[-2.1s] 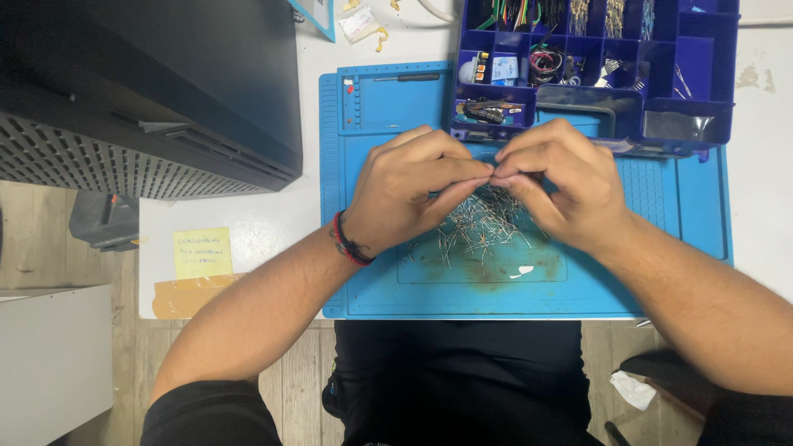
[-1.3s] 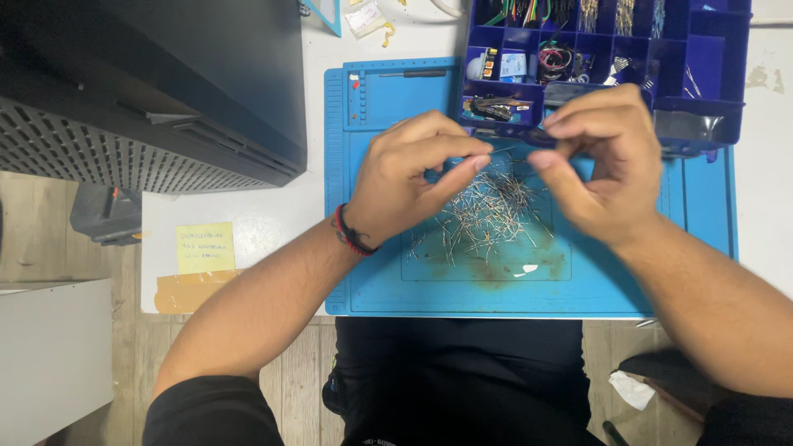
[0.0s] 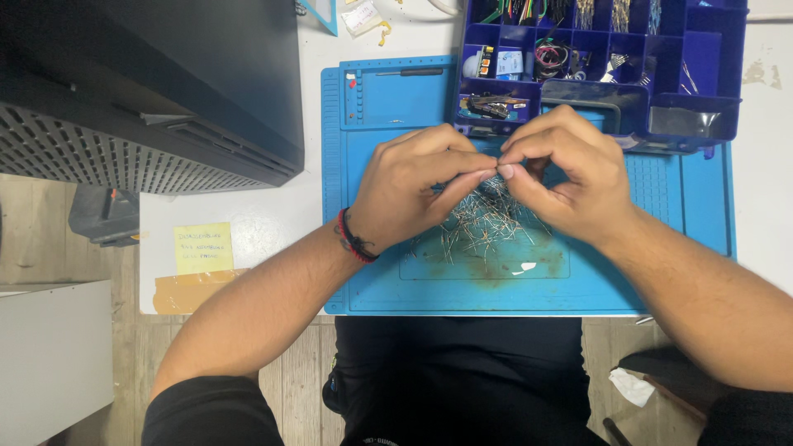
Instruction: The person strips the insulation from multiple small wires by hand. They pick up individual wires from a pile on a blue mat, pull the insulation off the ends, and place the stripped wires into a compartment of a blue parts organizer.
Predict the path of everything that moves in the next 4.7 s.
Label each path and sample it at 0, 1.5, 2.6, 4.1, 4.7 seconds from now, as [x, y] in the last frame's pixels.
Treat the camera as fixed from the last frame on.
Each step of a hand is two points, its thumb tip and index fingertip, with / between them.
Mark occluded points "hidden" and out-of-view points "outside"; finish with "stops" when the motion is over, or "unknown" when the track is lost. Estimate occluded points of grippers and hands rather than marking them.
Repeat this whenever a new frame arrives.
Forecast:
thin wire with small component: hidden hidden [488, 168] [516, 136] hidden
left hand: [487, 175]/[496, 168] [467, 163]/[465, 162] [475, 165]/[475, 168] [474, 154]/[477, 119] [419, 157]/[424, 147]
right hand: [500, 163]/[506, 161] [565, 95]/[566, 67] [495, 187]/[499, 155] [526, 130]/[544, 125] [633, 5]/[661, 31]

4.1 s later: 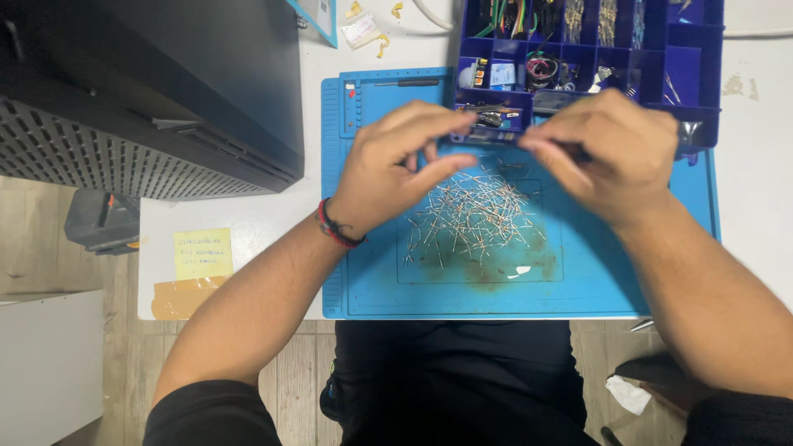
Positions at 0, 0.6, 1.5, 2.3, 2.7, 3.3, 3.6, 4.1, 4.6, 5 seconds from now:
thin wire with small component: hidden hidden hidden [479, 168] [475, 177] [478, 187] [478, 183] [484, 181] [494, 162] [495, 172]
left hand: [471, 160]/[473, 126] [417, 163]/[422, 153] [421, 176]/[413, 183] [468, 170]/[471, 170] [466, 177]/[464, 180] [466, 178]/[464, 186] [466, 177]/[469, 181] [469, 176]/[477, 174] [465, 182]/[479, 161] [480, 181]/[491, 169]
right hand: [520, 137]/[537, 132] [619, 21]/[646, 45] [464, 196]/[466, 171] [487, 170]/[495, 167] [475, 183]/[488, 171] [482, 182]/[487, 179] [483, 181]/[489, 179] [485, 181]/[498, 186] [497, 166]/[512, 176] [493, 172]/[507, 178]

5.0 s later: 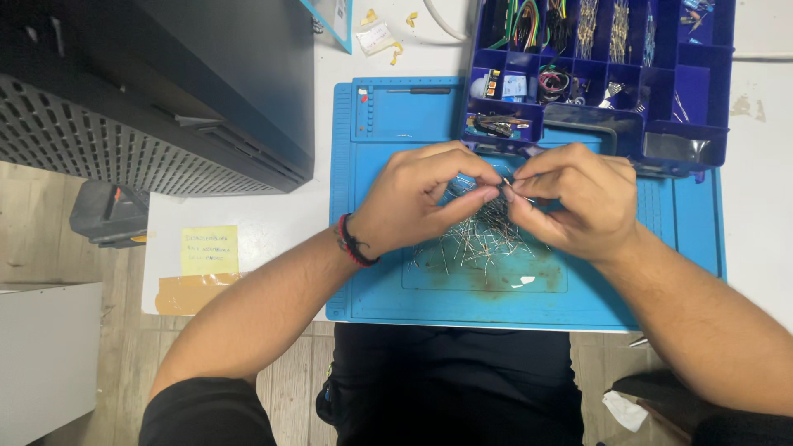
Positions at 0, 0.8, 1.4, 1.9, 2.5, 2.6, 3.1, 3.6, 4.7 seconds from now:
right hand: [504, 182]/[518, 188] [495, 189]/[506, 182] [505, 179]/[510, 178] [511, 178]/[515, 179] [505, 176]/[506, 173] [507, 174]/[508, 170] [505, 178]/[511, 176] [502, 183]/[509, 185] [505, 182]/[509, 182]

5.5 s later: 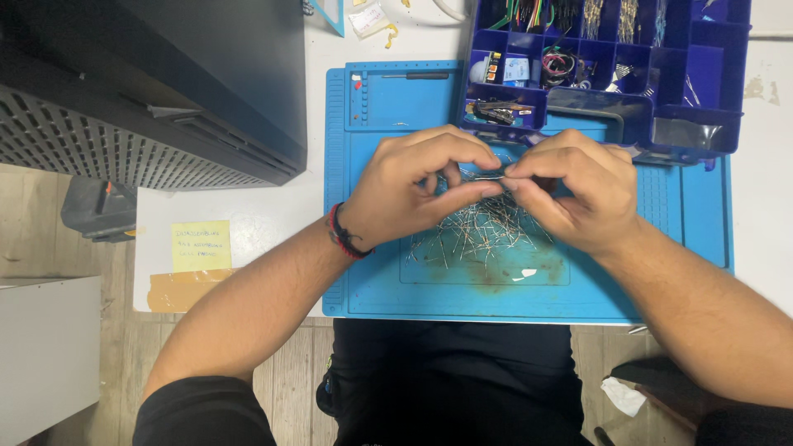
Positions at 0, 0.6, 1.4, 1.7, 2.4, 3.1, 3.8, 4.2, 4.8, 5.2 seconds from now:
left hand: [494, 180]/[495, 174] [492, 175]/[498, 175] [489, 180]/[505, 180] [490, 175]/[503, 175] [493, 181]/[504, 184] [491, 177]/[504, 177] [483, 162]/[490, 166] [480, 164]/[485, 169] [448, 145]/[456, 99] [476, 187]/[484, 177]
right hand: [503, 173]/[507, 171] [502, 174]/[505, 175] [509, 169]/[514, 167] [509, 169]/[514, 167] [508, 175]/[512, 174] [506, 170]/[512, 168] [503, 164]/[513, 161] [508, 162]/[510, 163] [676, 21]/[682, 35] [663, 10]/[674, 24]

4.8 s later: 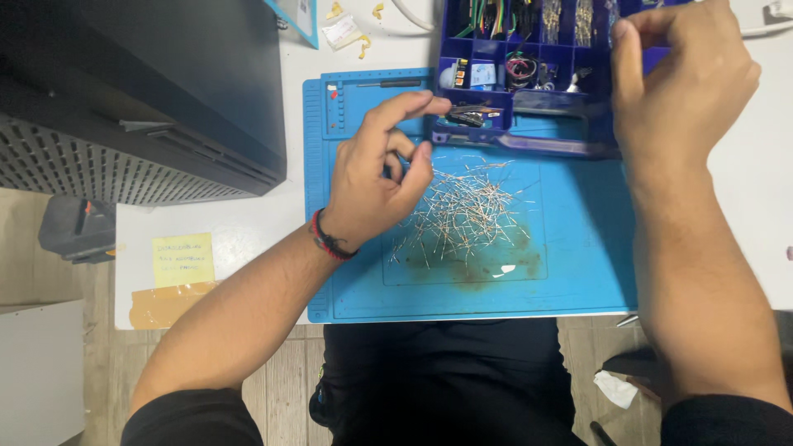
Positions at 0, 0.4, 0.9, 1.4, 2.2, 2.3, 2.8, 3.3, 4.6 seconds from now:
thin wire with small component: hidden hidden hidden hidden [457, 200] [457, 200] [459, 187] [459, 186] [470, 164]
left hand: [422, 147]/[425, 103] [452, 187]/[459, 176] [445, 205]/[430, 201] [442, 190]/[433, 193] [458, 210]/[434, 197] [460, 203]/[434, 196] [449, 186]/[428, 191] [453, 188]/[434, 187] [460, 171]/[462, 168]
right hand: [627, 23]/[634, 36] [615, 14]/[627, 26] [613, 39]/[609, 31] [476, 188]/[474, 176] [468, 199]/[472, 195] [467, 197]/[469, 193] [464, 203]/[471, 169] [468, 195]/[473, 171] [475, 170]/[486, 149]

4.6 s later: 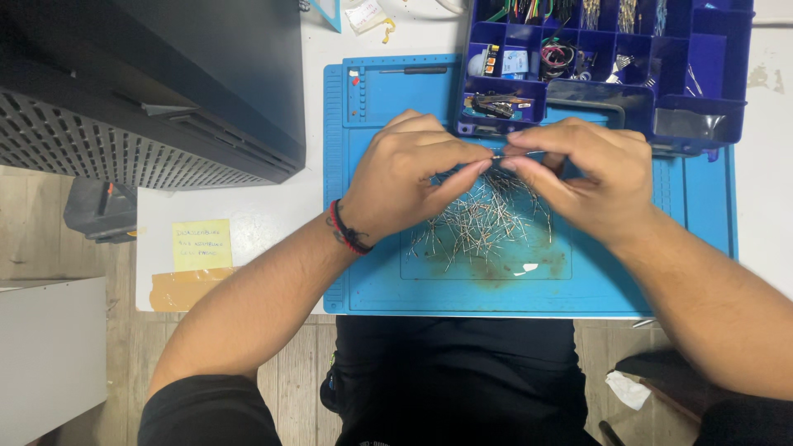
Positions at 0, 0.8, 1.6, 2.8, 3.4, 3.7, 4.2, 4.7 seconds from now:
right hand: [502, 164]/[515, 143] [500, 166]/[505, 160] [499, 166]/[503, 162] [501, 162]/[509, 141] [506, 160]/[519, 133] stops

